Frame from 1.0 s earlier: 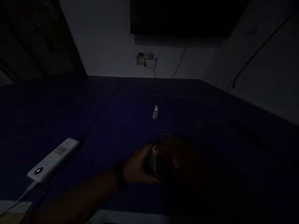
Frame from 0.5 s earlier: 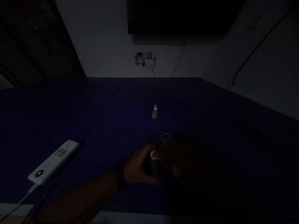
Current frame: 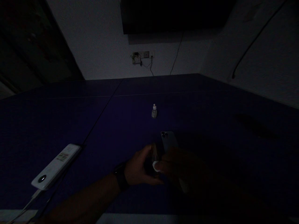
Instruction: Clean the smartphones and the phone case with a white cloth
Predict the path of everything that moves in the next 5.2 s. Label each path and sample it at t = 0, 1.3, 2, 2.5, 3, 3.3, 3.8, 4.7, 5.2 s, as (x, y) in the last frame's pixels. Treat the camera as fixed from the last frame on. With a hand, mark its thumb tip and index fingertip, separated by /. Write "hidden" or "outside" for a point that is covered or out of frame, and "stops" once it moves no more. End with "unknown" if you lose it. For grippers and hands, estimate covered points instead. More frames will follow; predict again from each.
patterned phone case: (156, 162) (152, 164) (153, 170) (152, 167) (153, 168) (154, 170) (153, 168) (153, 170) (153, 171)
small white cloth: (156, 166) (150, 154) (153, 146) (150, 139) (150, 141) (152, 153) (150, 142) (151, 151) (151, 162)
left hand: (164, 188)/(159, 150) (159, 167)/(151, 138) (163, 180)/(154, 140) (161, 177)/(154, 139) (160, 174)/(156, 143) (161, 174)/(154, 143) (162, 175)/(157, 144) (161, 177)/(155, 144) (161, 178)/(154, 145)
right hand: (163, 169)/(156, 169) (159, 161)/(149, 155) (163, 158)/(149, 148) (154, 143)/(147, 141) (157, 149)/(148, 146) (156, 156)/(148, 152) (157, 149)/(148, 148) (156, 161)/(149, 159) (156, 165)/(148, 163)

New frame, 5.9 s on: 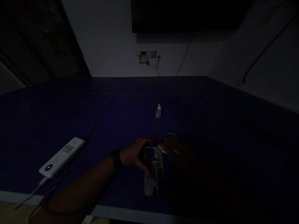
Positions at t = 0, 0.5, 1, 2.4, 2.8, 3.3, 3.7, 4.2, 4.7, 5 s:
small white cloth: (163, 148) (162, 150) (159, 153) (159, 152) (158, 154) (161, 151) (160, 159) (159, 153) (159, 158) (159, 162)
left hand: (150, 179)/(154, 144) (149, 217)/(156, 149) (152, 208)/(153, 146) (157, 209)/(154, 147) (156, 209)/(154, 147) (150, 209)/(153, 147) (149, 205)/(152, 144) stops
right hand: (164, 147)/(159, 148) (165, 150)/(159, 150) (163, 154)/(156, 156) (162, 156)/(156, 158) (162, 155)/(156, 158) (164, 153)/(158, 154) (164, 164)/(157, 166) (163, 160)/(157, 160) unknown

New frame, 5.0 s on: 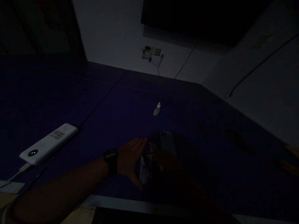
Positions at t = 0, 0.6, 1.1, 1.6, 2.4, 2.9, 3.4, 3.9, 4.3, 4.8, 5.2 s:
small white cloth: (153, 157) (156, 159) (151, 161) (154, 165) (151, 174) (157, 170) (158, 174) (150, 180) (155, 182) (152, 176) (151, 175)
right hand: (158, 162)/(151, 163) (158, 164)/(151, 165) (154, 165)/(149, 166) (157, 167)/(151, 169) (156, 172)/(150, 174) (157, 172)/(151, 174) (158, 176)/(153, 177) (153, 181)/(148, 184) (154, 182)/(150, 184) (154, 179)/(148, 180) (147, 180)/(144, 183)

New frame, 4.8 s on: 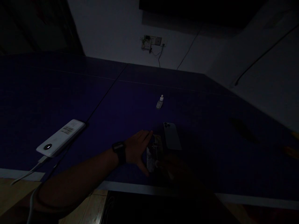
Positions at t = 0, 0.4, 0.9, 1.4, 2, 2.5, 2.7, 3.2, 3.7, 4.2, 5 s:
small white cloth: (158, 164) (157, 164) (152, 168) (160, 158) (152, 157) (158, 159) (158, 149) (154, 154) (154, 148) (156, 147) hidden
left hand: (149, 181)/(154, 133) (149, 180)/(155, 134) (150, 180)/(155, 133) (149, 179)/(155, 133) (150, 179)/(155, 133) (149, 180)/(155, 132) (149, 180)/(155, 133) (149, 178)/(154, 132) (148, 172)/(153, 130) stops
right hand: (160, 167)/(155, 167) (154, 168)/(151, 170) (155, 168)/(151, 171) (161, 161)/(155, 161) (157, 160)/(150, 161) (160, 159)/(153, 161) (159, 151)/(152, 150) (158, 155)/(150, 156) (151, 146)/(145, 147) (153, 146)/(147, 147) unknown

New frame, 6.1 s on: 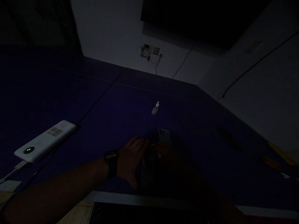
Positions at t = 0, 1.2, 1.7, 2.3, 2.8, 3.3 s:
patterned phone case: (148, 165) (143, 163) (137, 163) (136, 163) (136, 164) (135, 154)
small white cloth: (155, 148) (157, 164) (136, 151) (139, 150) (144, 161) (183, 133)
left hand: (140, 187)/(150, 143) (137, 186)/(137, 156) (131, 182)/(134, 156) (133, 181)/(134, 155) (132, 181)/(135, 155) (129, 168)/(129, 147)
right hand: (155, 151)/(149, 150) (159, 163)/(154, 166) (136, 152)/(133, 156) (141, 149)/(138, 153) (146, 162)/(144, 166) (182, 133)/(178, 134)

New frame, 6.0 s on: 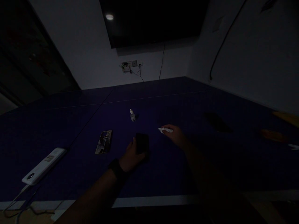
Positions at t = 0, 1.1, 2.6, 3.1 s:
small white cloth: (164, 130) (147, 137) (142, 140) (146, 144)
left hand: (147, 154)/(139, 138) (141, 170)/(138, 134) stops
right hand: (162, 131)/(161, 129) (149, 139)/(144, 138) (150, 145)/(141, 143) (154, 146)/(144, 145)

